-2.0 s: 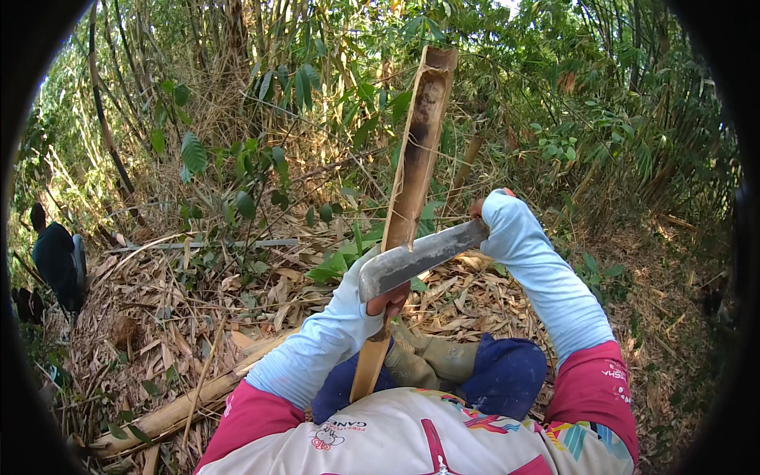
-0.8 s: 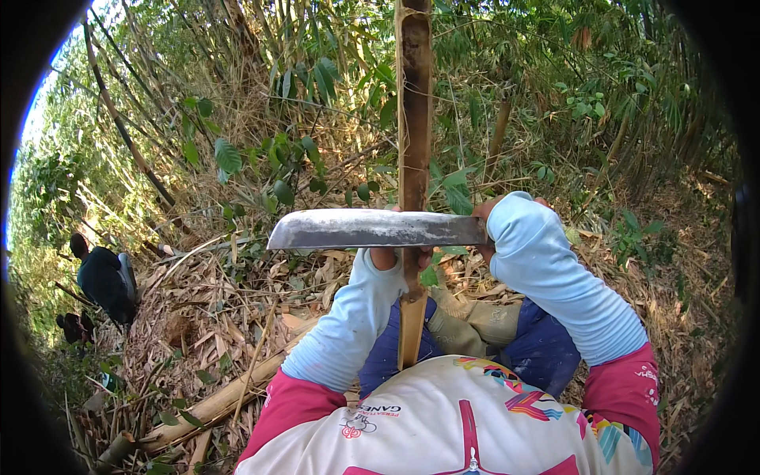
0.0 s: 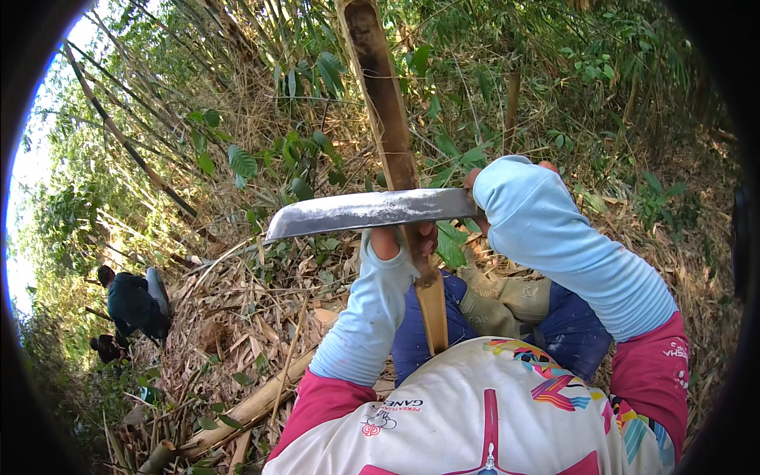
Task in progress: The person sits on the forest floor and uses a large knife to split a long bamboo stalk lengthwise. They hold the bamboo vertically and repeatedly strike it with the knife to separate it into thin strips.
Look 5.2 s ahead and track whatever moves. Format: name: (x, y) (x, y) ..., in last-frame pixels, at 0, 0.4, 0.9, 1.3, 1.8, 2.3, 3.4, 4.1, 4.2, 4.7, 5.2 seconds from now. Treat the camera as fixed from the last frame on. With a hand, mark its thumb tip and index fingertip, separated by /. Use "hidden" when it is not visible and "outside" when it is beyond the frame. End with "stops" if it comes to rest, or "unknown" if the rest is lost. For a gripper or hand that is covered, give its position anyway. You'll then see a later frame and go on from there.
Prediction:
split bamboo piece: (401, 178) (420, 178) (439, 177) (445, 179) (449, 173) (457, 170) (413, 185) (456, 179) (457, 180) (465, 189) (440, 164)
large machete knife: (380, 209) (377, 219) (374, 225) (377, 234) (389, 232) (409, 216) (445, 263) (406, 219) (399, 224) (394, 259) (419, 248)
left hand: (371, 203)/(422, 210) (392, 210)/(442, 214) (419, 213)/(451, 216) (437, 212)/(445, 213) (440, 210)/(440, 194) (462, 203)/(457, 190) (426, 185)/(429, 187) (461, 201)/(464, 205) (460, 199)/(464, 207) (446, 208)/(476, 222) (441, 212)/(451, 227)
right hand: (491, 213)/(491, 190) (491, 217)/(489, 191) (490, 209)/(481, 187) (491, 212)/(483, 193) (491, 204)/(483, 186) (503, 197)/(490, 171) (543, 282)/(545, 262) (511, 226)/(507, 200) (504, 224)/(498, 198) (493, 228)/(484, 199) (468, 208)/(464, 182)

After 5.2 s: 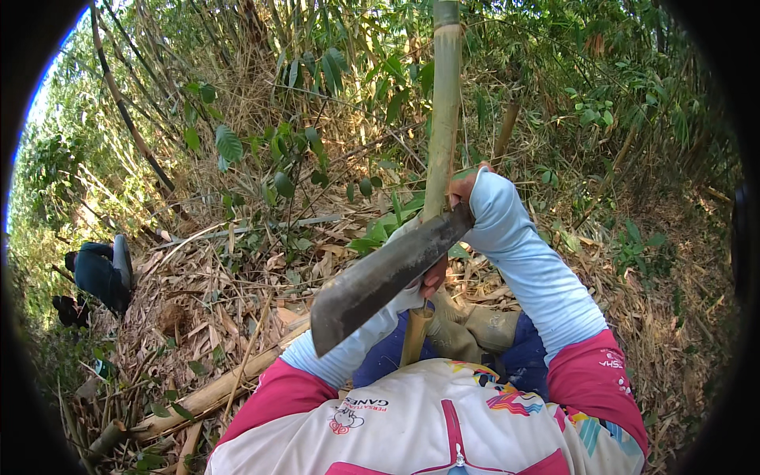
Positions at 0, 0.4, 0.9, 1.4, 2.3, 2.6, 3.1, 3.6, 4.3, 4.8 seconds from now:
split bamboo piece: (437, 190) (428, 182) (441, 195) (443, 197) (422, 193) (428, 195) (417, 181) (408, 204) (439, 207) (452, 205)
large machete knife: (398, 267) (413, 211) (503, 208) (505, 216) (374, 230) (364, 243) (382, 207) (390, 275) (389, 249) (389, 271)
left hand: (430, 239)/(436, 255) (432, 220)/(429, 234) (452, 213)/(445, 215) (455, 225)/(442, 215) (422, 230)/(433, 210) (432, 235)/(439, 236) (422, 213)/(424, 214) (417, 212)/(420, 215) (424, 235)/(442, 241) (445, 237)/(462, 237)
right hand: (453, 235)/(453, 209) (466, 220)/(463, 205) (491, 271)/(497, 266) (490, 282)/(496, 278) (469, 250)/(460, 219) (473, 239)/(464, 206) (476, 204)/(474, 192) (487, 281)/(479, 264) (500, 244)/(486, 217) (499, 233)/(489, 205)

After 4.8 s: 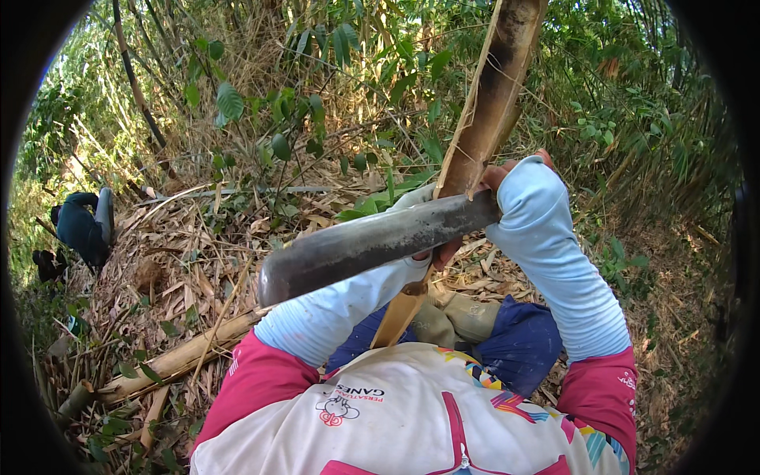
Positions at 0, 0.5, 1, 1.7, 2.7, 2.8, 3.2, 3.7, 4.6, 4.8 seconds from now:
split bamboo piece: (457, 178) (424, 168) (414, 157) (413, 175) (410, 171) (404, 171) (402, 170) (404, 173) (381, 173) (385, 170)
large machete knife: (382, 239) (378, 216) (431, 189) (367, 244) (354, 236) (353, 234) (363, 234) (367, 233) (402, 257) (392, 248)
left hand: (448, 207)/(462, 212) (434, 194)/(432, 211) (423, 188)/(424, 200) (404, 176)/(417, 196) (412, 216)/(415, 217) (388, 201)/(405, 202) (388, 196)/(412, 193) (422, 210)/(411, 197) (398, 190)/(393, 191) (393, 196)/(395, 197)
right hand: (496, 217)/(490, 187) (461, 201)/(448, 165) (502, 203)/(496, 185) (461, 252)/(459, 222) (444, 202)/(466, 199) (441, 197)/(463, 194) (450, 190)/(466, 188) (460, 183)/(466, 174) (559, 204)/(547, 195) (485, 252)/(495, 242)

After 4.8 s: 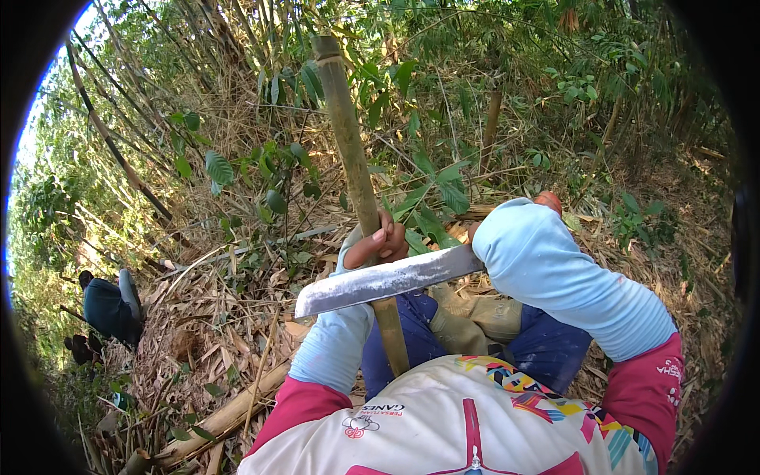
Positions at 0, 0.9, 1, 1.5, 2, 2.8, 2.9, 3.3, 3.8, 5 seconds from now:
split bamboo piece: (366, 208) (414, 195) (417, 195) (417, 193) (422, 186) (406, 199) (402, 196) (378, 197) (356, 224) (374, 197)
large machete knife: (394, 278) (372, 256) (375, 255) (381, 253) (432, 207) (544, 182) (543, 198) (514, 248) (495, 244) (360, 218)
left hand: (379, 232)/(383, 230) (379, 226)/(402, 215) (388, 225)/(414, 215) (437, 235)/(428, 215) (442, 224)/(433, 208) (401, 209)/(417, 200) (396, 211)/(417, 204) (369, 216)/(395, 212) (326, 215)/(365, 207) (361, 222)/(385, 229)
right hand: (485, 259)/(493, 245) (467, 220)/(473, 218) (470, 217)/(476, 214) (460, 187)/(463, 183) (541, 204)/(544, 192) (529, 264)/(540, 262) (521, 275)/(531, 276) (493, 317)/(500, 315) (484, 322)/(493, 313) (438, 246)/(448, 233)

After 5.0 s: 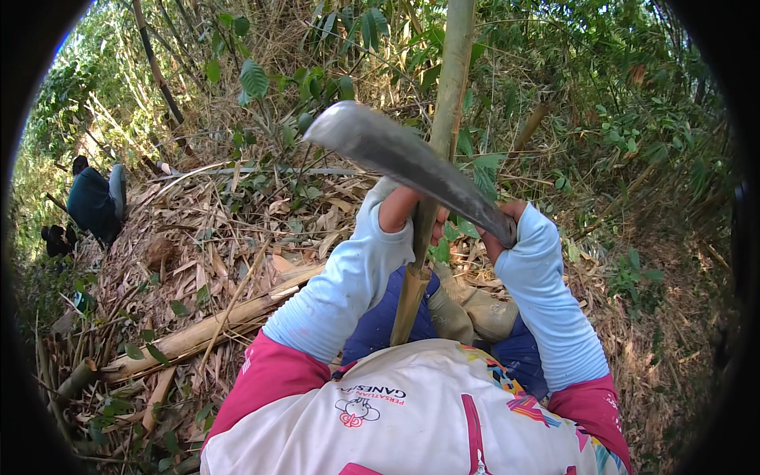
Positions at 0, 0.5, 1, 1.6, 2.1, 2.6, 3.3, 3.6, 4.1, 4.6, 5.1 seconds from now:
split bamboo piece: (442, 152) (448, 163) (448, 150) (429, 142) (438, 135) (456, 139) (477, 163) (479, 163) (482, 184) (495, 201) (428, 206)
large machete knife: (416, 169) (375, 210) (385, 216) (389, 157) (381, 163) (418, 166) (457, 126) (447, 139) (463, 135) (515, 129) (547, 169)
left hand: (422, 172)/(438, 189) (451, 203)/(449, 192) (458, 209)/(451, 202) (440, 185)/(433, 171) (448, 184)/(439, 169) (460, 194)/(456, 183) (480, 192)/(473, 192) (480, 187)/(474, 194) (482, 216)/(475, 213) (494, 226)/(491, 221) (425, 210)/(437, 221)
right hand: (486, 225)/(500, 216) (485, 214)/(482, 186) (474, 174)/(466, 157) (444, 179)/(445, 156) (446, 141)/(446, 132) (446, 172)/(442, 150) (482, 158)/(485, 149) (488, 158)/(493, 142) (503, 186)/(513, 165) (560, 173)/(563, 167) (603, 293)/(604, 291)

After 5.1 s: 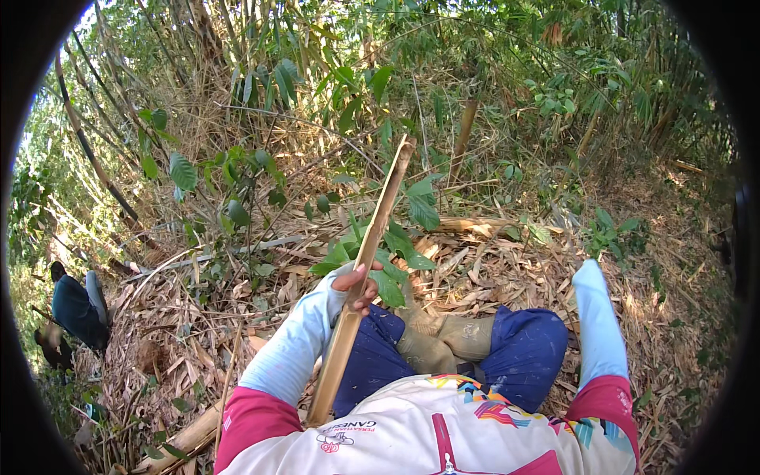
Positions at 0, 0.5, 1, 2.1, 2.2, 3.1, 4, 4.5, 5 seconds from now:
split bamboo piece: (366, 261) (399, 249) (417, 239) (428, 230) (429, 228) (429, 226) (426, 224) (391, 233) (385, 233)
large machete knife: (481, 178) (524, 211) (380, 257) (385, 237) (388, 229) (398, 217) (373, 225) (354, 201) (349, 191)
left hand: (362, 267)/(380, 271) (397, 254)/(408, 258) (412, 265)/(415, 272) (421, 264)/(422, 275) (422, 262)/(424, 269) (417, 264)/(422, 266) (423, 257)/(421, 272) (398, 230)/(398, 243) (392, 235)/(392, 248)
right hand: (581, 273)/(582, 271) (526, 272)/(534, 261) (450, 275)/(450, 254) (445, 267)/(445, 250) (439, 266)/(441, 252) (434, 265)/(436, 256) (434, 254)/(431, 230) (416, 228)/(414, 213) (410, 221)/(410, 206)

